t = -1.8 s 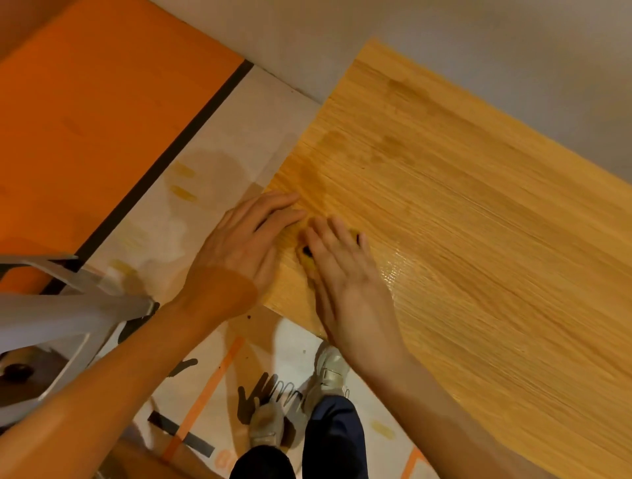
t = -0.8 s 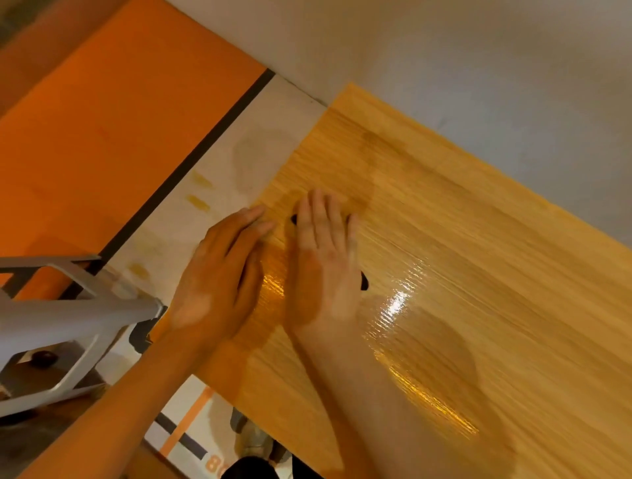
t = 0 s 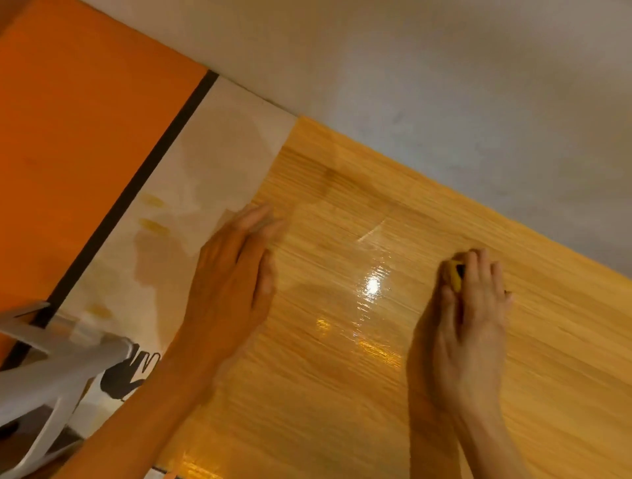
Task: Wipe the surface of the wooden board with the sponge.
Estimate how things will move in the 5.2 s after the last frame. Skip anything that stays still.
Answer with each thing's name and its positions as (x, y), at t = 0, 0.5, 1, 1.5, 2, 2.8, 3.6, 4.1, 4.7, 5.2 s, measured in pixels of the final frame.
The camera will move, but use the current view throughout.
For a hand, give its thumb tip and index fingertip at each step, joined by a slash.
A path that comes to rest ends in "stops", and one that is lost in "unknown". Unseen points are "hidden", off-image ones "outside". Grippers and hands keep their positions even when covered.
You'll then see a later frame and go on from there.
yellow sponge cloth with black trim: (474, 282) (492, 265) (491, 247) (482, 217) (457, 179) (338, 131) (320, 169) (257, 191) (261, 175) (283, 273)
left hand: (264, 254)/(275, 222) (272, 248)/(291, 210) (279, 245)/(290, 208) (275, 244)/(286, 211) (279, 238)/(287, 210) (274, 246)/(287, 216) (194, 328)/(188, 290) (190, 332)/(189, 294) (187, 333)/(189, 295) (181, 341)/(180, 300)
right hand: (451, 286)/(472, 251) (470, 269)/(493, 237) (469, 249)/(486, 219) (463, 217)/(485, 189) (443, 158)/(447, 178) (312, 97)/(324, 119) (292, 176)/(290, 141) (213, 201)/(238, 212) (215, 178)/(249, 199) (276, 297)/(259, 258)

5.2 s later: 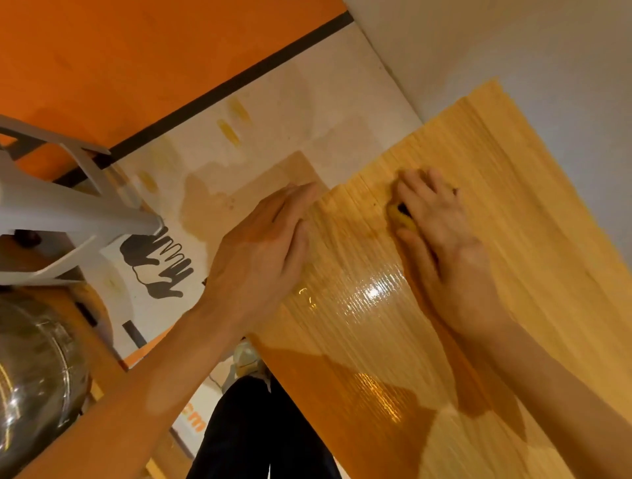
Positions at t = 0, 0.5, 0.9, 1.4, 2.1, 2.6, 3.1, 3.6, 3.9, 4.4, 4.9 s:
yellow sponge cloth with black trim: (423, 209) (405, 249) (365, 201) (345, 217) (339, 186) (317, 194) (277, 219) (281, 228) (331, 319) (301, 343) (239, 249)
left hand: (298, 223)/(309, 188) (266, 272)/(271, 226) (266, 271)/(275, 220) (267, 271)/(276, 220) (259, 265)/(269, 220) (261, 266)/(268, 225) (216, 288)/(212, 249) (218, 286)/(204, 246) (216, 292)/(201, 259) (217, 288)/(211, 257) (220, 296)/(188, 261)
right hand: (404, 228)/(402, 187) (387, 271)/(383, 229) (347, 219)/(348, 177) (327, 240)/(328, 197) (297, 175)/(316, 195) (277, 182)/(303, 218) (256, 235)/(248, 200) (265, 244)/(253, 203) (313, 331)/(302, 282) (283, 364)/(266, 314) (194, 239)/(234, 270)

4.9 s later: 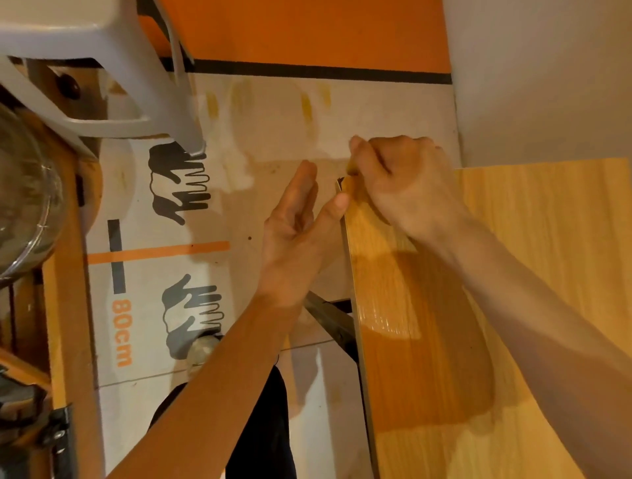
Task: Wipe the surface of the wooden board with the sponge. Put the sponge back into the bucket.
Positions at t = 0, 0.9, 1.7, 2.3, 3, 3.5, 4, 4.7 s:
yellow sponge cloth with black trim: (387, 166) (347, 197) (376, 326) outside outside outside outside outside
left hand: (346, 198)/(309, 160) (295, 163)/(352, 168) (336, 229)/(342, 170) (351, 369)/(383, 310) outside outside outside outside
right hand: (358, 132)/(361, 186) (320, 204)/(334, 156) (349, 343)/(350, 295) outside/(416, 458) outside outside outside outside

